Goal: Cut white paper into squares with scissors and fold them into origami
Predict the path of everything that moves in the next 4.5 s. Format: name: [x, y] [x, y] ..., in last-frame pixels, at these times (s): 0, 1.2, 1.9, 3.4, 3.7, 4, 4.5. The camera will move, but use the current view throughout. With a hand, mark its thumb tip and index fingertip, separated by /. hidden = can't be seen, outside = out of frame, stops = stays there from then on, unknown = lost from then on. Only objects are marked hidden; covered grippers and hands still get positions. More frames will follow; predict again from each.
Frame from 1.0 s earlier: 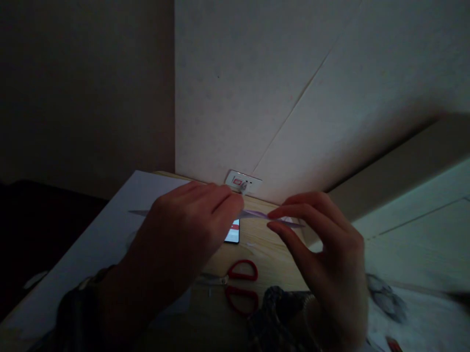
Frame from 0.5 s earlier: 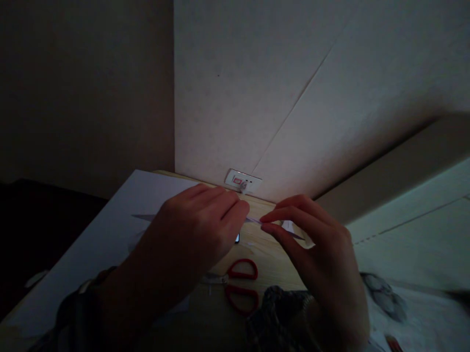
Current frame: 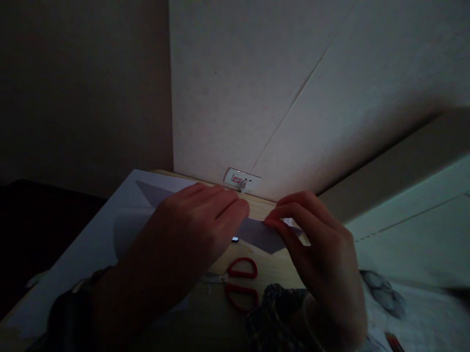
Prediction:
folded white paper: [250, 232] [201, 242] [254, 227] [235, 232] [235, 234] [238, 233] [236, 229]
left hand: [236, 212]/[236, 224] [197, 159]/[227, 163] [199, 160]/[183, 156] [243, 193]/[243, 190] [245, 199]/[246, 195] [248, 194]/[241, 191] [240, 199]/[241, 191]
right hand: [271, 215]/[269, 227] [275, 219]/[278, 223] [309, 217]/[302, 225] [260, 206]/[251, 200] [261, 207]/[251, 199] [259, 210]/[251, 203] [256, 210]/[252, 206]

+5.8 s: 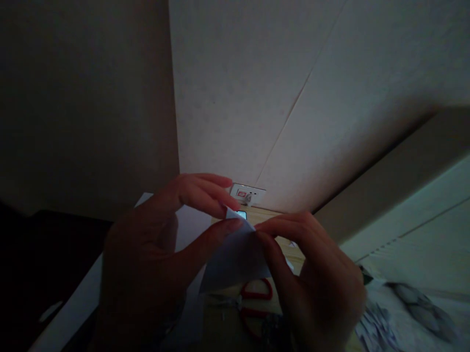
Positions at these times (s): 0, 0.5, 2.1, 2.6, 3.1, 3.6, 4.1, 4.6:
folded white paper: [236, 257] [238, 263] [238, 237] [234, 252] [239, 242] [235, 251] [242, 242] [241, 211]
left hand: [226, 216]/[222, 225] [224, 215]/[217, 235] [237, 249]/[245, 259] [191, 187]/[189, 191] [210, 197]/[195, 179] [240, 213]/[242, 207] [245, 218]/[253, 214] [247, 219]/[252, 216]
right hand: [260, 235]/[255, 239] [262, 236]/[259, 244] [259, 239]/[253, 247] [261, 234]/[257, 238] [274, 229]/[272, 238] [267, 224]/[261, 223] [267, 228]/[262, 231] [268, 227]/[261, 235]

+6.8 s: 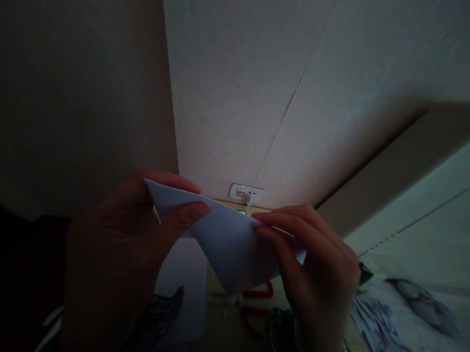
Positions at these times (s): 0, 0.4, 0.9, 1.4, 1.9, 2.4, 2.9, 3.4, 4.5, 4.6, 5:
folded white paper: [228, 237] [235, 225] [251, 250] [258, 240] [265, 246] [267, 249] [265, 245] [263, 253] [271, 270] stops
left hand: [202, 195]/[188, 188] [187, 184]/[177, 168] [230, 214]/[234, 217] [238, 220]/[259, 207] [255, 225]/[273, 212] [265, 231]/[276, 218] [260, 228]/[275, 225] [252, 230]/[264, 243] [257, 241]/[268, 255] [259, 243]/[269, 262] [261, 243]/[265, 265]
right hand: [263, 225]/[254, 222] [283, 220]/[282, 229] [273, 224]/[277, 221] [281, 217]/[278, 224] [280, 221]/[273, 221] [283, 219]/[274, 223] [276, 220]/[273, 224] [274, 222]/[269, 228] [272, 230]/[276, 222] [270, 236]/[272, 226] [271, 236]/[275, 244]

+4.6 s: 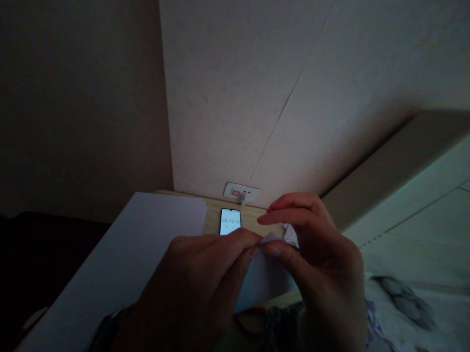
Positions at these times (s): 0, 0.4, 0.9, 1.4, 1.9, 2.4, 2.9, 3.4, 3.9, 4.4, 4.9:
folded white paper: [263, 276] [263, 272] [269, 263] [266, 270] [270, 274] [273, 265] [274, 256] [265, 237] [240, 248] [230, 241] [224, 198]
left hand: [251, 242]/[261, 262] [254, 242]/[257, 264] [255, 243]/[267, 256] [251, 242]/[255, 267] [262, 249]/[255, 270] [264, 242]/[250, 270] [258, 239]/[249, 259] [227, 216]/[226, 224] [201, 214]/[205, 223] [205, 208]/[205, 215] [208, 201]/[204, 163]
right hand: [262, 235]/[264, 225] [263, 235]/[267, 243] [271, 229]/[277, 244] [274, 230]/[277, 244] [290, 226]/[291, 245] [294, 221]/[296, 240] [305, 218]/[303, 236] [320, 211]/[316, 218] [271, 234]/[268, 235] [257, 236]/[254, 241] [261, 221]/[253, 227]

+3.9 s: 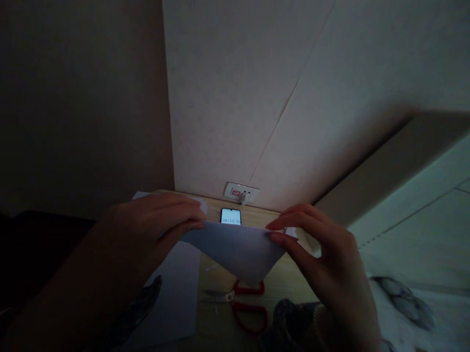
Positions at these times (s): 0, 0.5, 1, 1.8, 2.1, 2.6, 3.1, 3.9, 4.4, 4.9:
folded white paper: [239, 246] [229, 240] [224, 197] [240, 178] [243, 183] [250, 187] [256, 189] [260, 189] [265, 188] [269, 191]
left hand: [201, 212]/[205, 222] [205, 207]/[205, 215] [208, 200]/[204, 163] [202, 197]/[212, 164] [207, 197]/[219, 172] [213, 200]/[231, 180] [224, 201]/[238, 184] [224, 207]/[240, 194] [225, 210]/[242, 198] [226, 209]/[241, 202]
right hand: [269, 232]/[267, 234] [256, 235]/[253, 240] [259, 220]/[252, 225] [265, 217]/[273, 186] [264, 211]/[268, 202] [262, 207]/[257, 203] [261, 209]/[259, 198] [265, 213]/[262, 202] [266, 214]/[263, 205] [268, 215]/[264, 209]

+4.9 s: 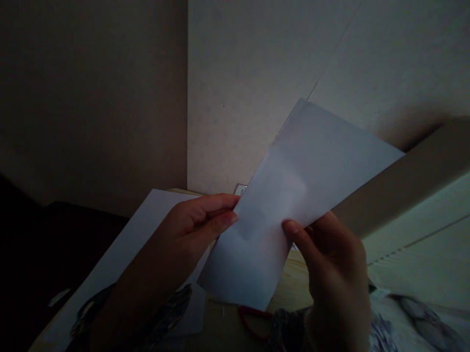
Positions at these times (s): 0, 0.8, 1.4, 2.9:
folded white paper: [286, 196] [287, 191] [288, 189] [258, 229]
left hand: [243, 211]/[257, 205] [241, 203]/[249, 206] [237, 202]/[248, 205] [233, 230]/[234, 238]
right hand: [284, 220]/[280, 213] [279, 223]/[275, 220] [278, 225]/[275, 224] [284, 223]/[274, 228]

